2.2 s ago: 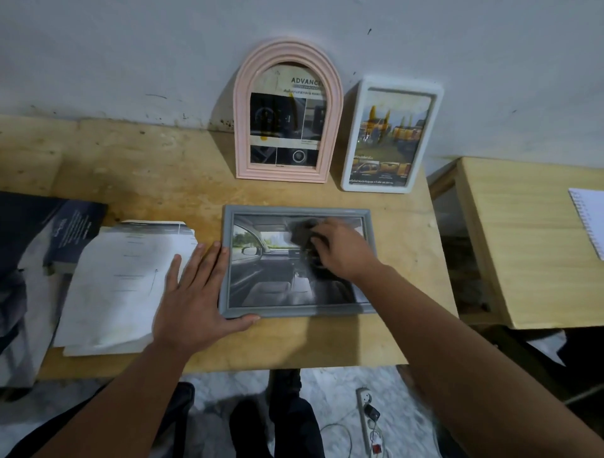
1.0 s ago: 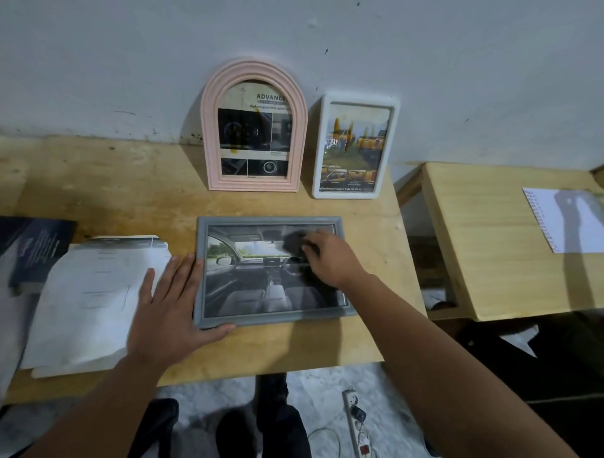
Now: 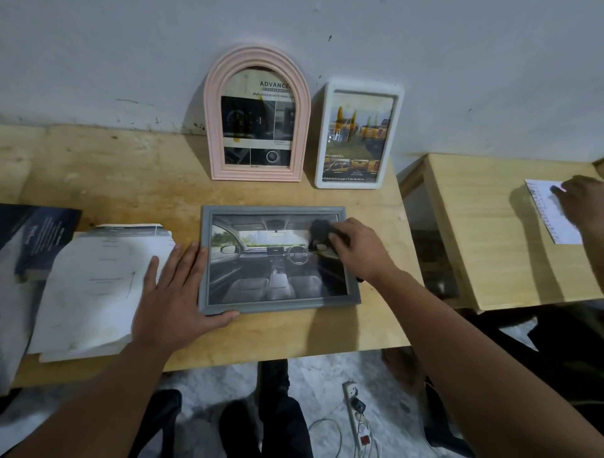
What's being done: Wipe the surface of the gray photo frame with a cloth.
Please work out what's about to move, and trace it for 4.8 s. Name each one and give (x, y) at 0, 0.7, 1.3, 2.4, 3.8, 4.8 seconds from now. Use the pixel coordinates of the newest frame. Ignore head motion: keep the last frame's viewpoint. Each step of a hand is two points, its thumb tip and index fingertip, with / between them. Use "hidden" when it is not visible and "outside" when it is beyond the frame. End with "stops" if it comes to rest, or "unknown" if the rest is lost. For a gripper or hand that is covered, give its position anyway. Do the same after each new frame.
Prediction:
dark cloth: (323, 233) (330, 230) (270, 265) (272, 276) (255, 234) (219, 275)
right hand: (334, 237)/(329, 232) (336, 239)/(334, 231) (281, 267)/(276, 257) (279, 286)/(277, 280) (266, 242)/(264, 235) (231, 284)/(220, 275)

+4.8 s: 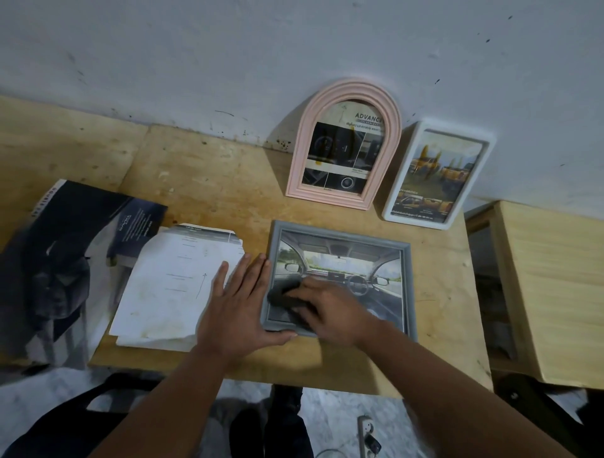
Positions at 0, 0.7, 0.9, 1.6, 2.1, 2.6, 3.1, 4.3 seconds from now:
dark cloth: (285, 294) (277, 308) (305, 268) (361, 274) (315, 300) (377, 275) (278, 308) (382, 311)
right hand: (296, 305)/(285, 294) (285, 321)/(278, 310) (313, 265)/(304, 248) (374, 265)/(365, 259) (325, 310)/(318, 298) (388, 283)/(383, 273) (291, 319)/(285, 306) (396, 300)/(385, 297)

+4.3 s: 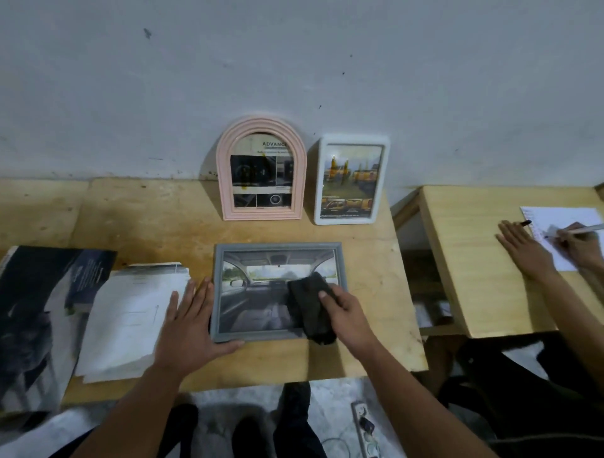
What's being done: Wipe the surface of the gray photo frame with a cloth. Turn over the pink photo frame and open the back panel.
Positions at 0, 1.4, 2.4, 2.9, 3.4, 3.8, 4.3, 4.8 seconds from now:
gray photo frame: (279, 290) (277, 295) (117, 177) (122, 164) stops
dark cloth: (311, 306) (382, 309) stops
pink arched photo frame: (261, 170) (261, 170) (261, 170) (261, 170) (257, 166) (266, 198) (298, 278) (284, 305)
brown arched back panel: hidden hidden hidden hidden hidden hidden (300, 271) (285, 303)
double-sided printed car brochure cutout: (261, 172) (261, 172) (261, 172) (261, 172) (258, 169) (267, 200) hidden hidden
left hand: (242, 344)/(209, 288) (212, 296)/(219, 311) (36, 175)/(32, 164) (64, 187)/(39, 167) (225, 184)/(206, 152) (231, 185)/(231, 179) (301, 320)/(303, 308) (280, 357)/(282, 341)
right hand: (322, 294)/(313, 293) (339, 294)/(339, 289) (166, 182)/(177, 182) (177, 199)/(184, 186) (285, 127)/(296, 124) (311, 174)/(303, 164) (364, 245)/(347, 251) (332, 284)/(327, 263)

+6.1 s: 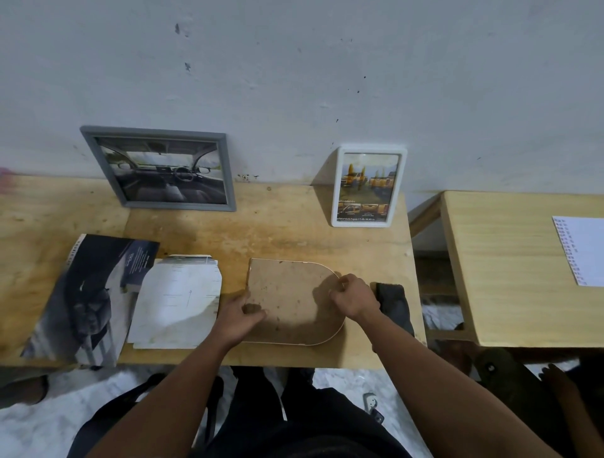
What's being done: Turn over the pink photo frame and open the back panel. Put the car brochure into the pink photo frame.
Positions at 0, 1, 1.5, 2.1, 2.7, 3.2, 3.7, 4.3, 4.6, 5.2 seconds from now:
brown arched back panel: (295, 301) (300, 241) (283, 214) (279, 219) stops
double-sided printed car brochure cutout: hidden (288, 304) (288, 304) (288, 304) (291, 302) (289, 301) (280, 293) (119, 281) (69, 312) (71, 307)
left hand: (267, 308)/(250, 292) (239, 275)/(256, 293) (249, 281)/(255, 291) (260, 292)/(264, 297) (269, 300)/(258, 297) (263, 306)/(254, 297) (257, 301)/(251, 304) (98, 315)/(92, 313) (56, 345)/(57, 355) (107, 326)/(102, 315)
right hand: (330, 291)/(340, 283) (352, 219)/(349, 216) (313, 207)/(317, 189) (310, 330)/(330, 280) (313, 326)/(328, 285) (311, 321)/(334, 283) (314, 309)/(312, 290) (148, 251)/(152, 244) (104, 269)/(111, 272) (182, 305)/(184, 254)

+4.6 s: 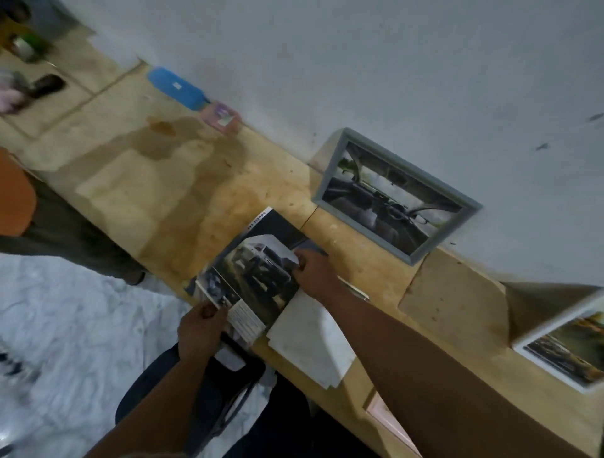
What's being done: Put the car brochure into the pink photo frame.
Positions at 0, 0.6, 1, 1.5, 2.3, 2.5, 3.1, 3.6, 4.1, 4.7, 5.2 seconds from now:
brown arched back panel: (458, 304) (458, 304) (458, 304) (458, 304) (458, 304) (458, 304) (458, 304) (465, 307) (472, 308) (503, 356) (443, 401)
white-backed car brochure cutout: (313, 338) (313, 338) (324, 329) (389, 342) (424, 403) (416, 401) (421, 402) (412, 389) stops
left hand: (225, 308)/(223, 319) (266, 316)/(261, 298) (267, 318)/(262, 299) (372, 335)/(368, 323) (400, 399)/(397, 365) (387, 388)/(389, 359) (408, 363)/(402, 349) (395, 354)/(386, 343) (406, 396)/(409, 341) (399, 387)/(397, 344) (388, 377)/(392, 347)
right hand: (291, 266)/(295, 271) (334, 339)/(356, 288) (336, 337)/(358, 285) (413, 352)/(422, 340) (490, 453)/(489, 454) (494, 433)/(493, 441) (467, 407)/(477, 376) (497, 348)/(506, 366) (499, 360)/(506, 363) (548, 420)/(558, 402) outside/(505, 456)

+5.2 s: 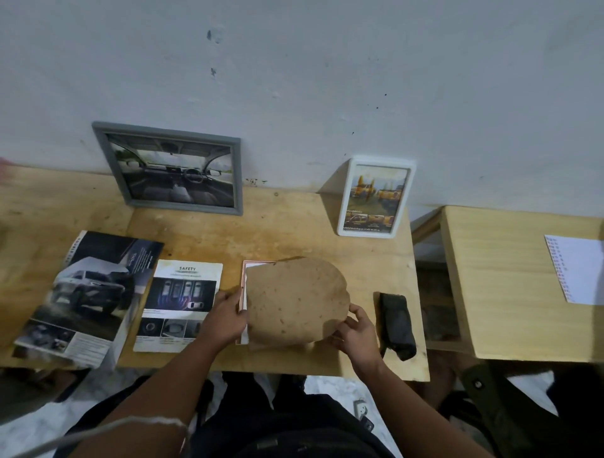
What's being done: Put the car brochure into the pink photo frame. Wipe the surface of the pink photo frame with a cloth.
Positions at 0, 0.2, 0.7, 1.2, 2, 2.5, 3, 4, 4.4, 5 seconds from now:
dark cloth: (396, 325) (396, 325) (396, 325) (396, 325) (396, 325) (396, 325) (396, 325) (396, 325) (390, 321) (351, 294)
pink arched photo frame: (291, 302) (291, 302) (291, 302) (291, 302) (291, 302) (291, 302) (291, 302) (311, 263) (288, 285) (291, 290)
white-backed car brochure cutout: (245, 283) hidden hidden hidden hidden hidden hidden (316, 260) (290, 282) (291, 288)
left hand: (245, 310)/(244, 285) (246, 314)/(243, 286) (248, 312)/(242, 288) (251, 310)/(242, 288) (265, 339)/(255, 279) (266, 335)/(257, 279) (239, 360)/(237, 313) (284, 272)/(280, 271) (261, 294)/(257, 297) (263, 330)/(248, 313)
right hand: (337, 325)/(340, 309) (332, 330)/(335, 314) (330, 324)/(344, 300) (327, 326)/(344, 293) (320, 326)/(314, 280) (316, 329)/(315, 282) (323, 329)/(326, 294) (380, 256)/(373, 267) (384, 323)/(399, 318) (348, 304)/(344, 288)

